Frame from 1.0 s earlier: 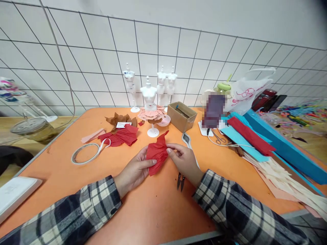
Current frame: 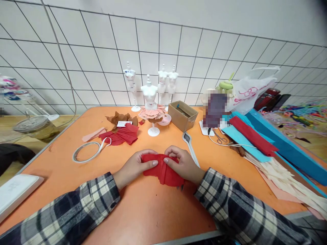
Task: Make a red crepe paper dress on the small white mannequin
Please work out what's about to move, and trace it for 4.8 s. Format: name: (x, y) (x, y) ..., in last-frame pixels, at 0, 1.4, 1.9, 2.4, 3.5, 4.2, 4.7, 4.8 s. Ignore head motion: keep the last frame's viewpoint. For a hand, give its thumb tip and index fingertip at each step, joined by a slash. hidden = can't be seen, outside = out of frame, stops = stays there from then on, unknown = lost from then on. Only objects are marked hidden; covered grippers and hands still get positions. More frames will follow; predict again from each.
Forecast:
red crepe paper piece: (163, 170) (159, 155) (161, 149) (160, 159) (161, 170) (161, 167) (157, 161) (156, 159)
left hand: (159, 161)/(159, 158) (146, 166)/(153, 161) (154, 171)/(154, 166) (163, 182)/(167, 166) (149, 155)/(148, 156) (151, 151)/(150, 154) (143, 146)/(142, 152) (144, 147)/(143, 152)
right hand: (165, 160)/(165, 159) (178, 160)/(165, 157) (185, 146)/(179, 144) (170, 159)/(165, 157) (177, 153)/(173, 154) (167, 161)/(167, 159) (169, 154)/(169, 154) (169, 151)/(166, 144)

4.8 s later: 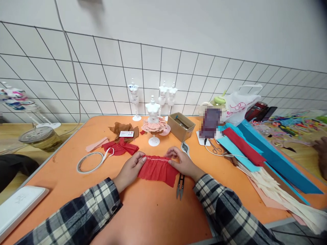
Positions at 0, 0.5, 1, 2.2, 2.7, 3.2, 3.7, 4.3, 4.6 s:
red crepe paper piece: (158, 169) (160, 167) (161, 169) (159, 169) (154, 172) (153, 171) (155, 178) stops
left hand: (147, 158)/(146, 162) (147, 156)/(146, 162) (147, 156)/(143, 162) (144, 164)/(147, 159) (151, 182)/(156, 164) (142, 161)/(147, 160) (145, 166)/(147, 160) (145, 169)/(143, 165) (142, 168)/(143, 164)
right hand: (170, 161)/(167, 155) (168, 157)/(166, 151) (170, 160)/(169, 156) (169, 161)/(165, 160) (158, 177)/(155, 161) (166, 163)/(159, 156) (160, 168)/(162, 167) (162, 169)/(160, 165) (163, 169)/(164, 168)

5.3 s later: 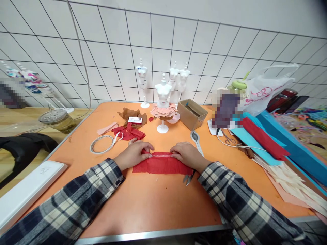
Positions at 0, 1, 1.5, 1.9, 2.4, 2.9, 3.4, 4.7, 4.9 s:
red crepe paper piece: (161, 165) (160, 162) (168, 161) (167, 161) (167, 161) (167, 162) (158, 159) (155, 160) (155, 160)
left hand: (151, 155)/(152, 152) (149, 150)/(151, 154) (168, 163)/(171, 148) (168, 167)/(173, 155) (168, 168)/(172, 155) (169, 170)/(173, 154) (169, 164)/(171, 149) (143, 150)/(145, 151) (142, 150)/(145, 152)
right hand: (171, 155)/(171, 153) (175, 154)/(168, 155) (172, 157)/(170, 156) (179, 154)/(176, 152) (183, 158)/(179, 158) (188, 160)/(186, 161) (173, 151)/(172, 150) (153, 152)/(153, 154) (153, 151)/(150, 150)

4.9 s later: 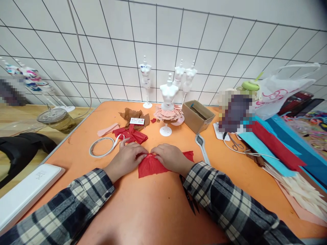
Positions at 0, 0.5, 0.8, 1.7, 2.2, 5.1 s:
red crepe paper piece: (157, 165) (158, 166) (158, 166) (159, 165) (154, 167) (189, 152)
left hand: (144, 154)/(147, 156) (141, 154)/(149, 157) (141, 157)/(149, 160) (148, 174)/(151, 154) (150, 162)/(152, 142) (176, 99)/(168, 87)
right hand: (156, 156)/(153, 154) (155, 155)/(150, 155) (156, 157)/(152, 159) (157, 159)/(153, 158) (156, 152)/(164, 146) (191, 140)/(189, 143)

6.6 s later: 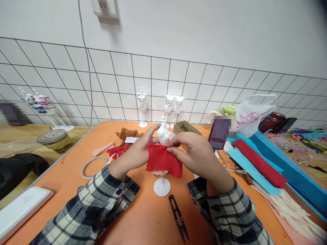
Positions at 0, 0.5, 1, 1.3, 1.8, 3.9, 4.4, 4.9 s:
red crepe paper piece: (164, 159) (164, 159) (165, 164) (170, 165) (173, 166) (167, 180) (173, 212) (169, 180)
small white mannequin with pink skirt: (163, 146) (163, 145) (164, 146) (161, 151) (160, 149) (161, 185) (160, 212) (162, 184)
left hand: (167, 150)/(165, 130) (168, 156)/(175, 140) (148, 135)/(173, 136) (168, 145)/(177, 136) (161, 139)/(168, 134) unknown
right hand: (170, 148)/(170, 152) (174, 146)/(173, 150) (175, 150)/(175, 152) (175, 148)/(175, 151) (174, 156)/(175, 155) (170, 163)/(159, 150) (167, 200)/(148, 189) (168, 173)/(163, 155)

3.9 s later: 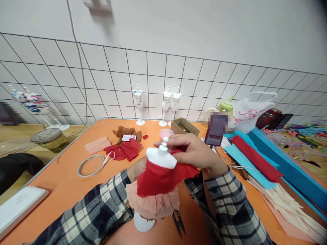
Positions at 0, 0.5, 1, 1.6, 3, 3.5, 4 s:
red crepe paper piece: (162, 177) (167, 209) (164, 177) (165, 162) (153, 162) (153, 165) (152, 167)
small white mannequin with pink skirt: (156, 182) (154, 209) (157, 181) (157, 161) (142, 156) (142, 167) (139, 174)
right hand: (165, 160)/(155, 148) (161, 197)/(142, 186) (163, 170)/(158, 152) (161, 155)/(162, 142) (164, 156)/(165, 158) (160, 152)/(158, 155) (159, 151)/(156, 154)

